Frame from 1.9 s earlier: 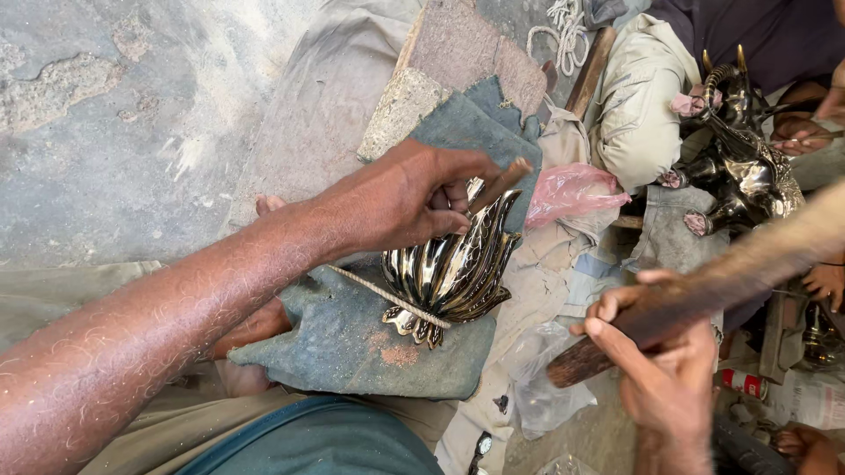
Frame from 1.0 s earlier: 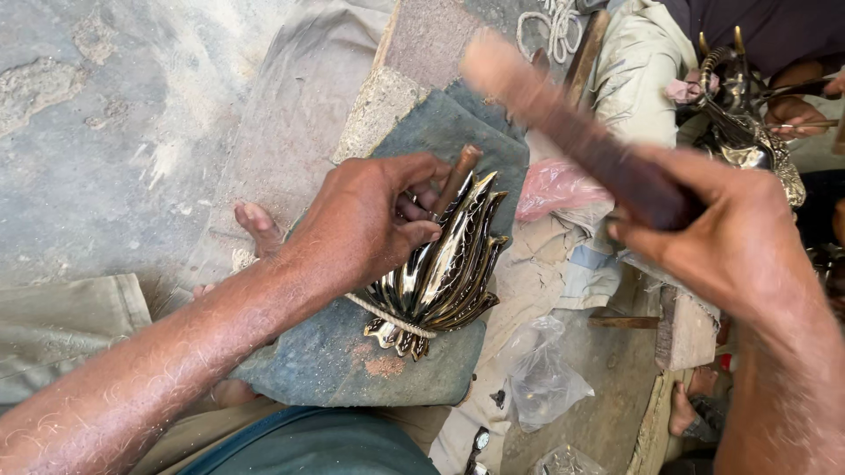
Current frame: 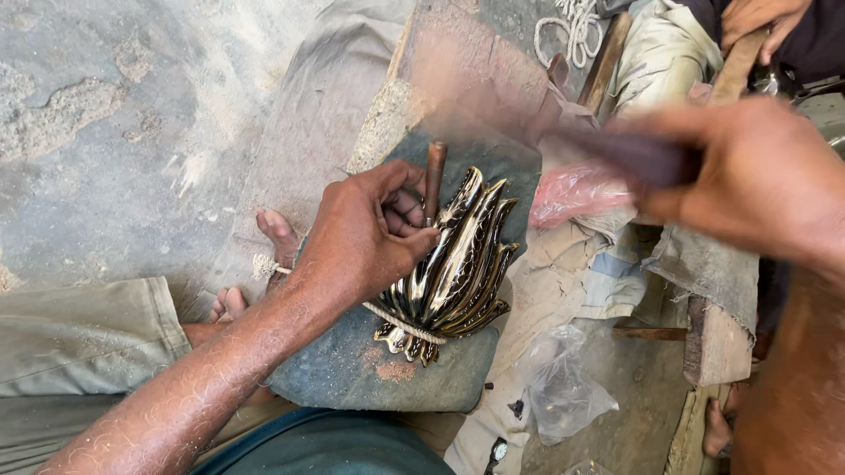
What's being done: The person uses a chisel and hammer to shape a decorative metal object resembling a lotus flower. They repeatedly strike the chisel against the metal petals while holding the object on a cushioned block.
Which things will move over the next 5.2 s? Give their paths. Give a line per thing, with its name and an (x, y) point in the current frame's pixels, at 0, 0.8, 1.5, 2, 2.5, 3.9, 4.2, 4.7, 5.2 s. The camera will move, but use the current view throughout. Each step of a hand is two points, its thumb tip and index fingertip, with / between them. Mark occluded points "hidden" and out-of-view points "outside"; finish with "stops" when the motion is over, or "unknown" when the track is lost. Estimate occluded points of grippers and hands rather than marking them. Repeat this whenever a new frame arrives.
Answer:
small chisel with brown handle: (433, 183) (493, 198) (516, 253) (518, 275) (514, 290) (476, 210) (439, 196) (426, 195) (405, 171)
wooden mallet stick: (574, 132) (636, 191) (620, 305) (653, 360) (727, 422) (690, 173) (680, 119) (693, 96) (683, 311)
left hand: (435, 235)/(434, 201) (467, 241)/(489, 201) (468, 271)/(528, 237) (468, 283)/(519, 263) (468, 284)/(517, 276) (444, 253)/(477, 202) (426, 247)/(437, 195) (423, 246)/(417, 209) (413, 232)/(410, 179)
right hand: (630, 188)/(623, 126) (588, 265)/(603, 227) (571, 354)/(586, 333) (572, 380)/(583, 371) (592, 382)/(617, 379) (630, 287)/(653, 232) (616, 226)/(636, 166) (615, 164)/(636, 127) (569, 332)/(612, 307)

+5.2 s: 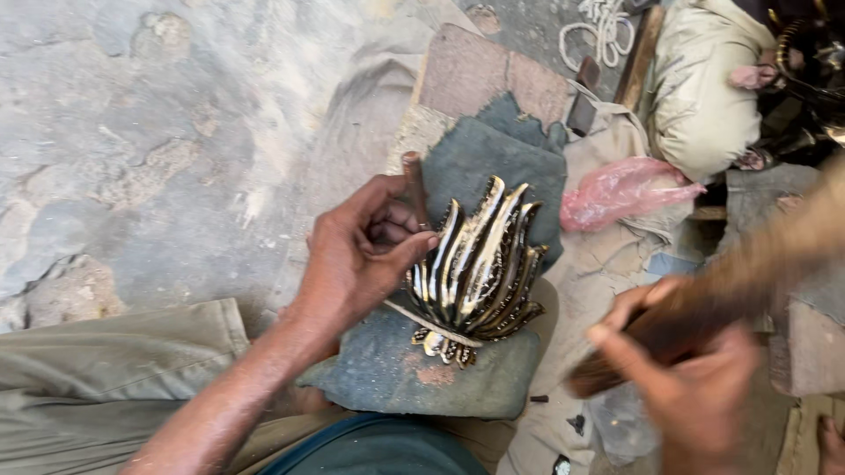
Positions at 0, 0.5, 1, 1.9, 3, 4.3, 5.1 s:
small chisel with brown handle: (417, 191) (491, 224) (513, 232) (515, 302) (483, 237) (488, 237) (522, 275)
wooden mallet stick: (720, 293) (720, 279) (594, 214) (608, 338) (714, 199) (713, 252) (665, 317)
left hand: (432, 244)/(424, 198) (472, 270)/(488, 219) (484, 269)/(512, 231) (473, 306)/(525, 282) (460, 279)/(493, 222) (459, 278)/(484, 229) (482, 276)/(521, 260)
right hand: (601, 326)/(641, 297) (636, 319)/(664, 280) (604, 293)/(606, 262) (611, 354)/(632, 351) (645, 300)/(673, 267) (642, 273)/(660, 228) (583, 364)/(599, 353)

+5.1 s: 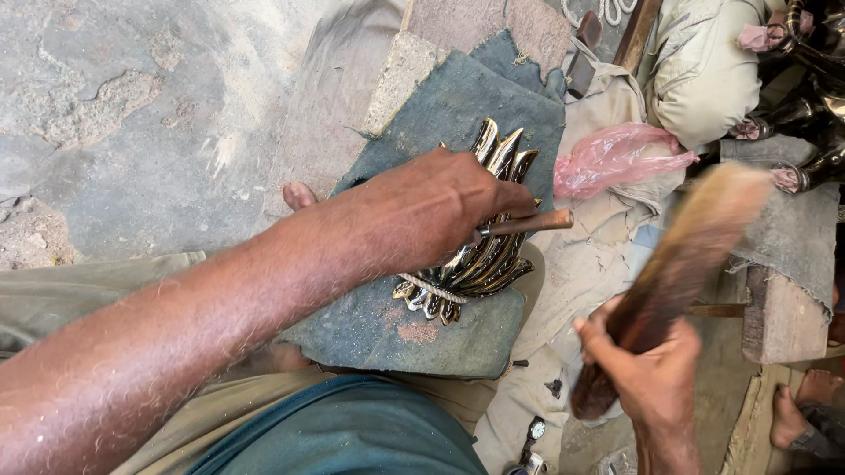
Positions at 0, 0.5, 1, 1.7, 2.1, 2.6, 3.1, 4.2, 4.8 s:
small chisel with brown handle: (528, 224) (528, 252) (520, 275) (502, 207) (490, 196) (454, 176) (444, 174) (531, 240) (512, 276)
wooden mallet stick: (667, 284) (720, 373) (712, 419) (691, 245) (728, 144) (605, 131) (683, 86) (668, 316) (586, 327)
left hand: (485, 223)/(528, 209) (478, 262)/(540, 236) (490, 254)/(523, 262) (471, 243)/(520, 185) (460, 238)/(491, 179) (448, 231)/(447, 172) (452, 229)/(451, 171) (485, 233)/(527, 226) (492, 252)/(510, 260)
right hand: (576, 329)/(593, 318) (590, 365)/(628, 353) (589, 350)/(613, 354) (653, 313)/(709, 263) (674, 259)/(704, 200) (650, 186)/(664, 120) (688, 184)/(715, 124) (578, 349)/(599, 332) (560, 354)/(580, 350)

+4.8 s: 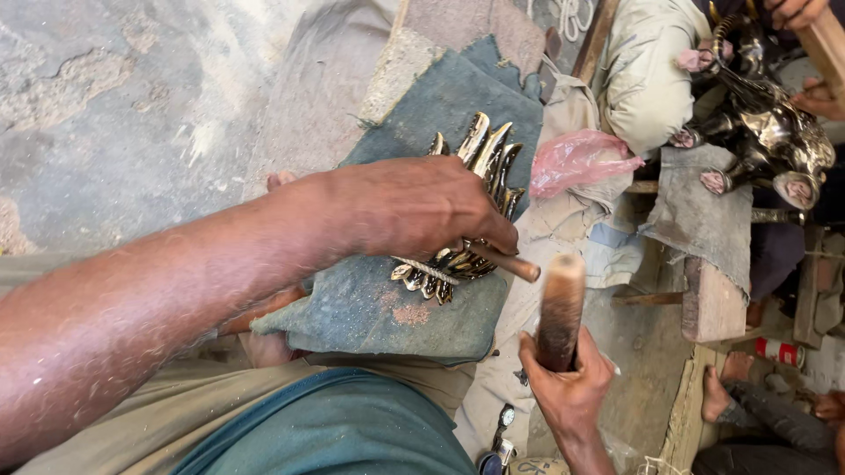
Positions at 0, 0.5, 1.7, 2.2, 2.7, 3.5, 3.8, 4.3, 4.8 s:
small chisel with brown handle: (503, 260) (509, 221) (513, 224) (522, 266) (522, 246) (501, 231) (494, 223) (371, 164) (389, 186)
wooden mallet stick: (560, 317) (671, 292) (650, 291) (663, 379) (677, 381) (689, 336) (631, 336) (474, 325) (462, 324)
left hand: (484, 237)/(500, 246) (461, 239)/(520, 202) (475, 239)/(526, 210) (486, 247)/(516, 254) (485, 246)/(523, 232) (459, 245)/(511, 213) (458, 235)/(510, 219) (383, 193)/(385, 173) (416, 215)/(401, 190)
right hand: (536, 344)/(555, 339) (585, 344)/(633, 294) (594, 341)/(615, 316) (549, 356)/(574, 353) (556, 358)/(582, 348) (573, 343)/(594, 338) (546, 339)/(564, 337) (461, 320)/(466, 307) (448, 318)/(452, 305)

